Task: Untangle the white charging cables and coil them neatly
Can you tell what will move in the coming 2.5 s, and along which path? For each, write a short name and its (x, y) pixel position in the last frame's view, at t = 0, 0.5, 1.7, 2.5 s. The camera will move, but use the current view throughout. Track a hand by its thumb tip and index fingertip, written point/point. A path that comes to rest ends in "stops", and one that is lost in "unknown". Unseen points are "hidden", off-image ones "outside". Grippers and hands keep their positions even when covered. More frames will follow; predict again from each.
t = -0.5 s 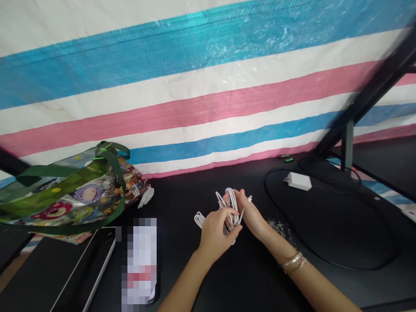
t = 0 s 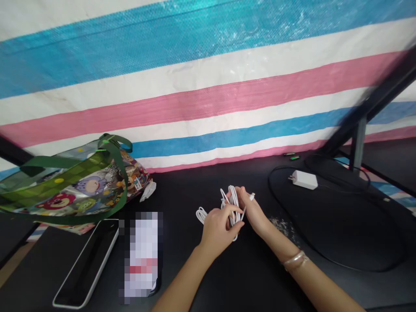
left hand: (237, 222)/(240, 215) (237, 222)/(243, 218) (237, 220)/(242, 222) (241, 224)/(246, 229)
right hand: (241, 186)/(226, 199) (239, 186)/(227, 201) (232, 193)/(234, 203) (233, 191)/(222, 193)

